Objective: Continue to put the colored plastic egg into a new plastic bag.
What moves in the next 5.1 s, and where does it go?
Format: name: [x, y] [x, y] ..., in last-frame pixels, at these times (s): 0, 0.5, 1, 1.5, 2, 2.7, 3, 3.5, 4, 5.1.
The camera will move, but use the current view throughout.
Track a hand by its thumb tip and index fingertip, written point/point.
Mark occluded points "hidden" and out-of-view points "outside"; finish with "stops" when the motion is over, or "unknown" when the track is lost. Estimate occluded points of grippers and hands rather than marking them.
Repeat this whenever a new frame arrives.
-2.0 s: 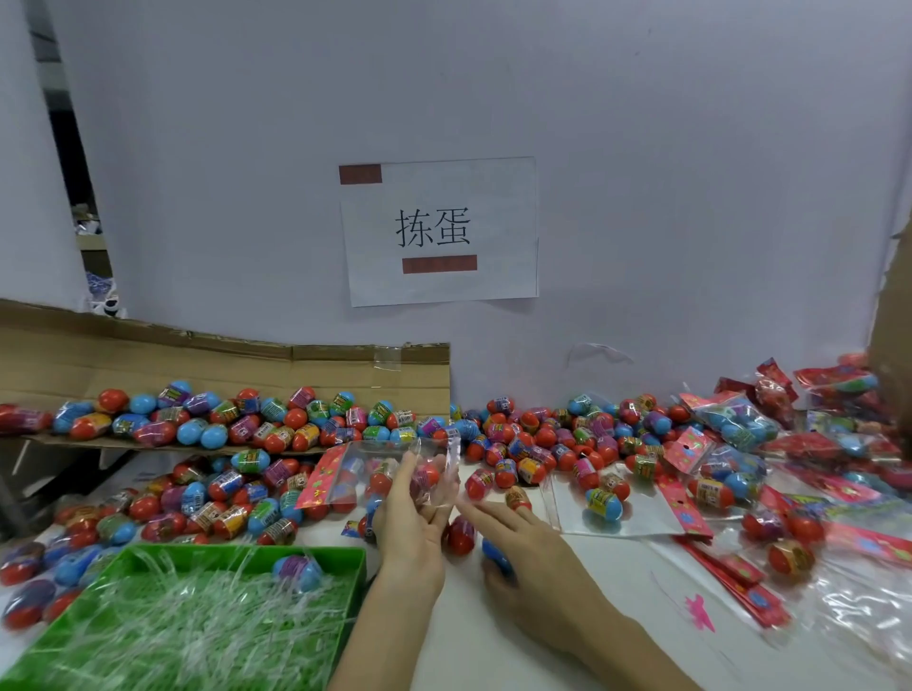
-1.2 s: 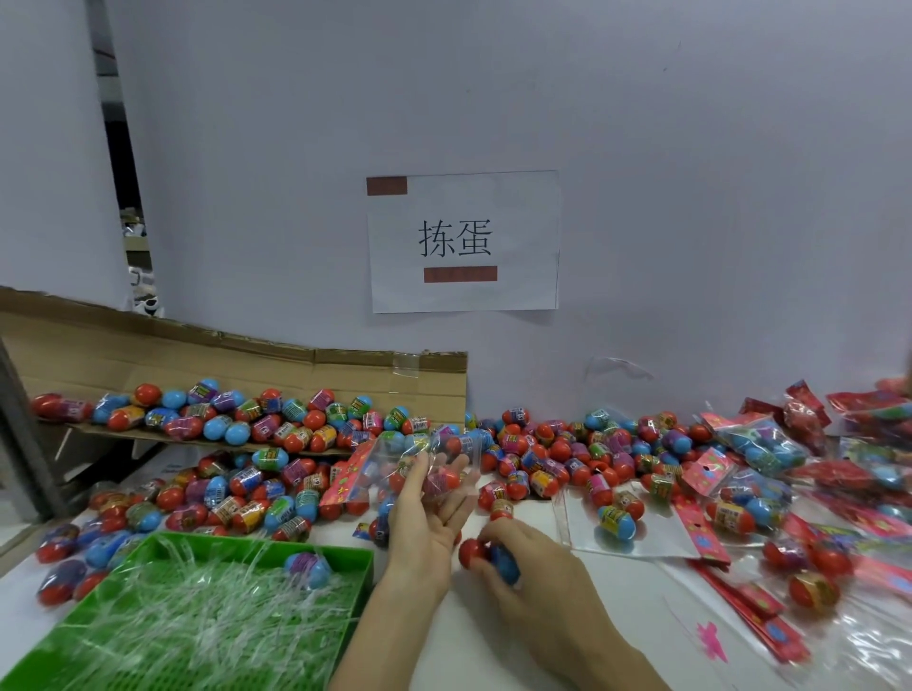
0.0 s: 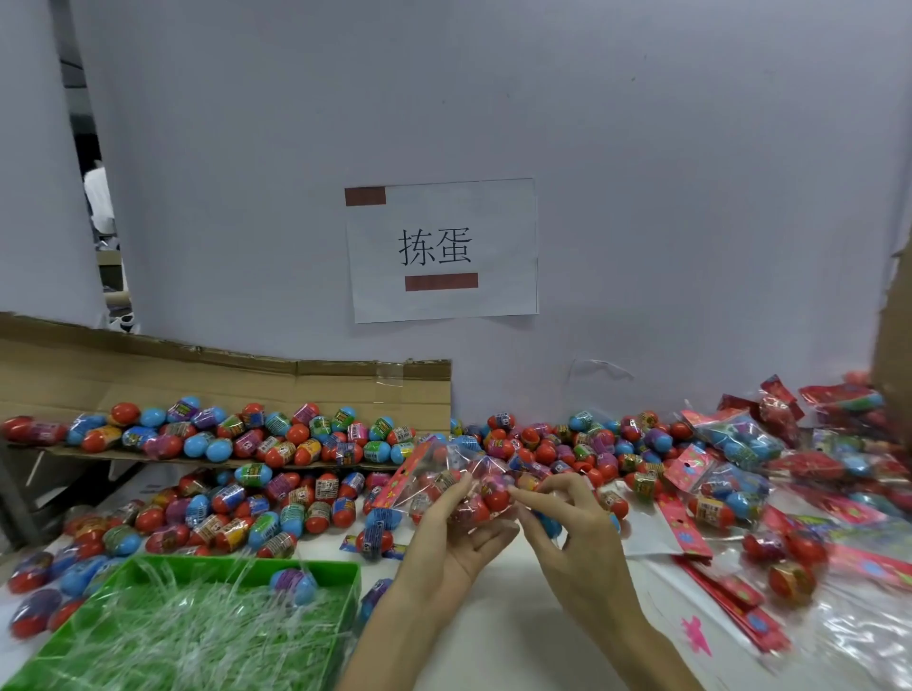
clear plastic bag with red header: [445, 482] [456, 480] [453, 483] [460, 487] [451, 484] [448, 484] [452, 487] [455, 483] [538, 498] [522, 546]
red plastic egg: [494, 494] [505, 500] [482, 480] [478, 478] [457, 470] [444, 462] [448, 466] [448, 461] hidden hidden
blue plastic egg: [547, 523] [538, 514] [515, 505] [510, 496] [488, 479] [467, 476] [473, 476] [476, 477] [564, 482] [517, 524]
left hand: [486, 482]/[507, 489] [503, 495]/[517, 493] [498, 494]/[514, 498] [507, 488]/[528, 494] [494, 483]/[515, 485] [491, 479]/[518, 481] [489, 475]/[521, 480] [501, 482]/[521, 493] [474, 470]/[489, 469] [513, 498]/[515, 485]
right hand: [518, 514]/[509, 487] [512, 526]/[519, 483] [511, 523]/[514, 498] [528, 507]/[516, 485] [517, 530]/[489, 485] [515, 541]/[486, 478] [511, 532]/[492, 489] [505, 510]/[521, 473] [585, 477]/[591, 455] [539, 495]/[533, 494]

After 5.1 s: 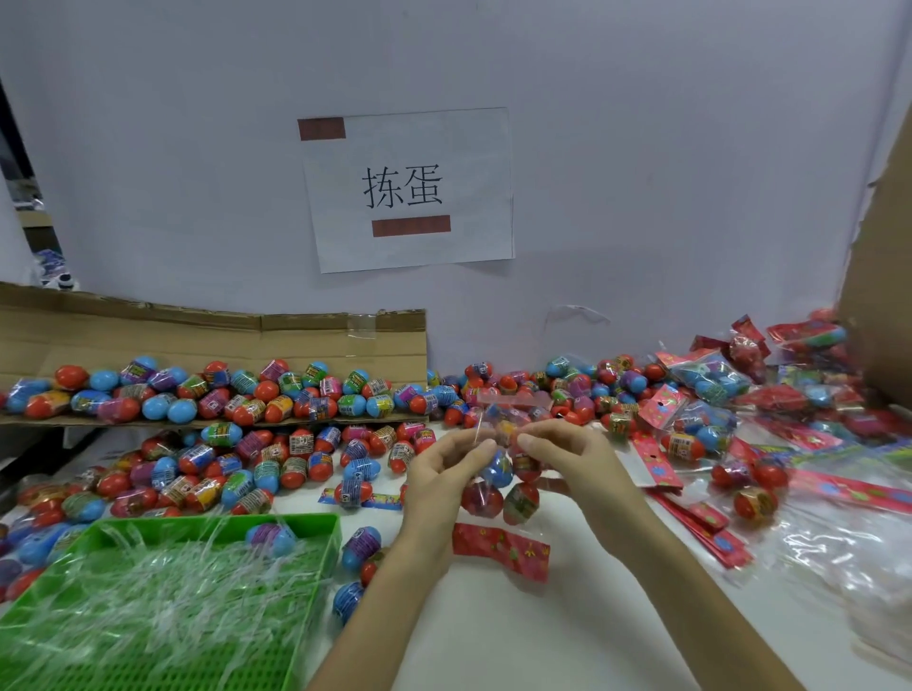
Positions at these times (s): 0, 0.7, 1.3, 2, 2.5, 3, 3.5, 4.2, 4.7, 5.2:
clear plastic bag with red header: [502, 487] [505, 483] [506, 488] [510, 493] [512, 511] [498, 491] [494, 482] [483, 475] [457, 473] [455, 480]
blue plastic egg: [496, 467] [493, 467] [491, 474] [496, 478] [498, 492] [478, 477] [475, 471] [460, 466] [432, 461] [433, 472]
left hand: [492, 442]/[494, 430] [476, 433]/[489, 427] [482, 435]/[494, 436] [483, 436]/[494, 437] [492, 445]/[503, 443] [469, 433]/[485, 435] [457, 429]/[467, 424] [441, 425]/[453, 423] [408, 421]/[413, 417] [399, 432]/[418, 441]
right hand: [518, 438]/[511, 437] [526, 423]/[517, 420] [512, 441]/[511, 434] [515, 455]/[526, 411] [517, 480]/[510, 433] [507, 449]/[514, 434] [516, 424]/[514, 432] [506, 433]/[505, 442] [490, 487]/[501, 482] [501, 521]/[499, 495]

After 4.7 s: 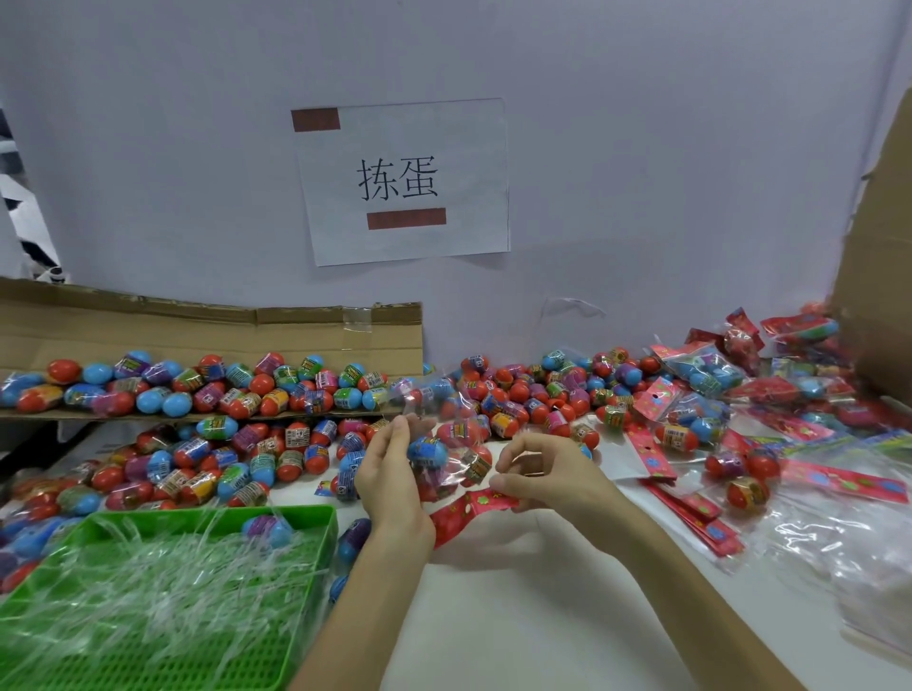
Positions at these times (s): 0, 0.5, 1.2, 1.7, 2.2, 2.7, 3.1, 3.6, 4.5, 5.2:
clear plastic bag with red header: [453, 464] [450, 472] [442, 466] [449, 466] [474, 466] [491, 470] [497, 481] [514, 507] [515, 512] [522, 522]
blue plastic egg: [428, 453] [429, 464] [417, 458] [427, 458] [456, 458] [471, 463] [481, 470] [513, 492] [510, 495] [516, 505]
left hand: [404, 413]/[409, 410] [395, 425]/[414, 433] [382, 419]/[403, 429] [394, 420]/[410, 423] [434, 415]/[442, 415] [448, 422]/[461, 419] [462, 425]/[466, 409] [496, 444]/[511, 417] [496, 445]/[522, 424] [502, 451]/[523, 421]
right hand: [485, 479]/[496, 473] [496, 512]/[494, 486] [473, 479]/[481, 485] [484, 490]/[490, 475] [500, 425]/[510, 411] [522, 425]/[520, 430] [530, 427]/[542, 415] [501, 438]/[503, 418] [510, 434]/[502, 428] [530, 423]/[528, 413]

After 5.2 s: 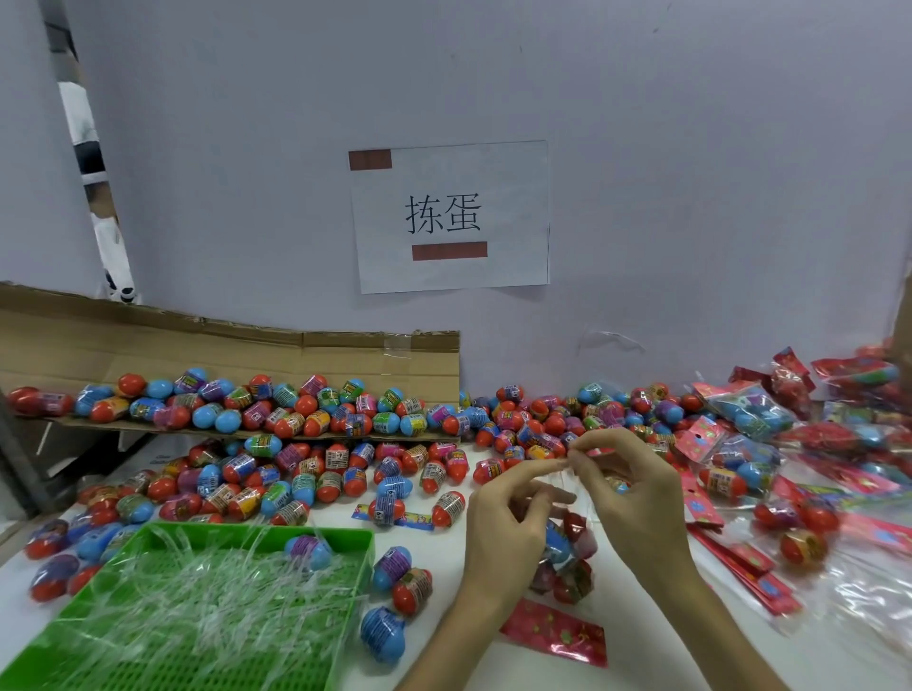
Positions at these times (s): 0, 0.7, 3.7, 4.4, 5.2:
clear plastic bag with red header: [561, 561] [557, 557] [519, 536] [524, 539] [526, 519]
blue plastic egg: [556, 543] [550, 539] [507, 525] [511, 526] [512, 509]
left hand: [541, 485]/[564, 456] [534, 481]/[557, 460] [490, 479]/[504, 465] [497, 477]/[506, 464] [494, 459]/[498, 442]
right hand: [570, 459]/[570, 449] [556, 470]/[553, 464] [544, 409]/[521, 415] [581, 377]/[568, 392] [549, 477]/[545, 478]

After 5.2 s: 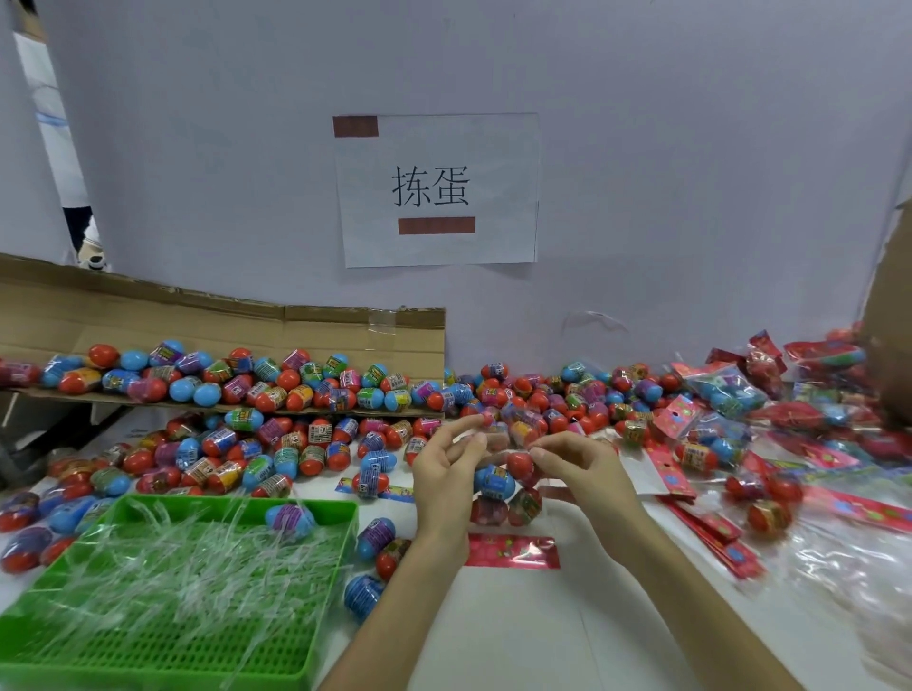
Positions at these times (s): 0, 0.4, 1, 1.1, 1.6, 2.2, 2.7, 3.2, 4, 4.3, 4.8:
clear plastic bag with red header: [509, 492] [510, 491] [519, 492] [522, 491] [526, 477] [525, 468] [532, 473] [522, 475] [527, 489] stops
blue plastic egg: [494, 482] [492, 479] [500, 476] [504, 475] [509, 463] [510, 456] [515, 461] [505, 459] [508, 460] [509, 459] [517, 455]
left hand: [479, 434]/[482, 417] [475, 435]/[481, 424] [483, 430]/[487, 419] [486, 426]/[489, 414] [510, 429]/[525, 415] [502, 436]/[503, 439] [500, 439]/[509, 429] [493, 430]/[503, 423] [494, 448]/[496, 459] [504, 427]/[524, 445] [535, 475]/[514, 446]
right hand: [532, 452]/[528, 453] [541, 447]/[533, 445] [531, 449]/[523, 435] [533, 447]/[526, 431] [547, 435]/[537, 414] [554, 436]/[552, 428] [557, 444]/[552, 433] [555, 443]/[545, 433] [553, 449]/[562, 461] [559, 455]/[565, 468] [571, 464]/[583, 471]

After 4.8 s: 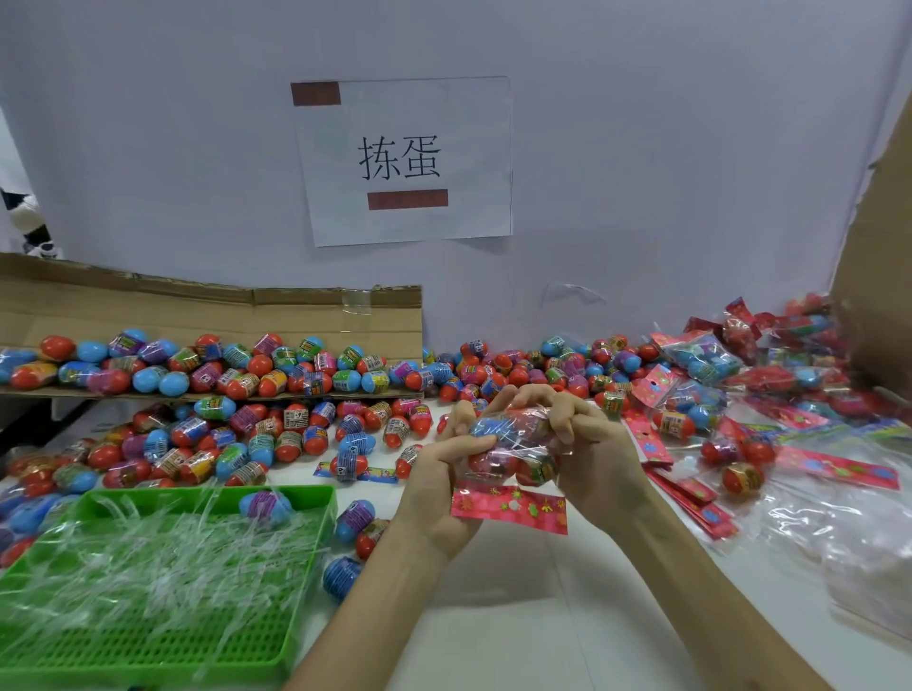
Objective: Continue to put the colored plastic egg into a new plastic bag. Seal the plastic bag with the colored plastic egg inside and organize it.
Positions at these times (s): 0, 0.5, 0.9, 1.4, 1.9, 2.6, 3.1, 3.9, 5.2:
clear plastic bag with red header: [510, 464] [499, 449] [495, 450] [492, 447] [494, 444] [800, 218] hidden hidden hidden
blue plastic egg: [493, 430] [476, 422] [469, 422] [469, 416] [464, 418] [810, 243] hidden hidden hidden
clear plastic bag with red header: [626, 440] [626, 440] [626, 440] [626, 440] [626, 440] [626, 440] [626, 440] [599, 441] [567, 431]
left hand: [512, 449]/[490, 421] [490, 431]/[474, 404] [491, 435]/[478, 404] [469, 431]/[470, 391] [467, 434]/[468, 389] [431, 407]/[458, 403] [438, 406]/[465, 407] [447, 418]/[462, 418] [480, 422]/[492, 419]
right hand: [548, 436]/[559, 442] [508, 417]/[522, 424] [519, 416]/[499, 384] [522, 430]/[512, 377] [526, 399]/[508, 381] [691, 355]/[708, 336] [565, 449]/[585, 409] [591, 430]/[593, 432] [542, 416]/[539, 403]

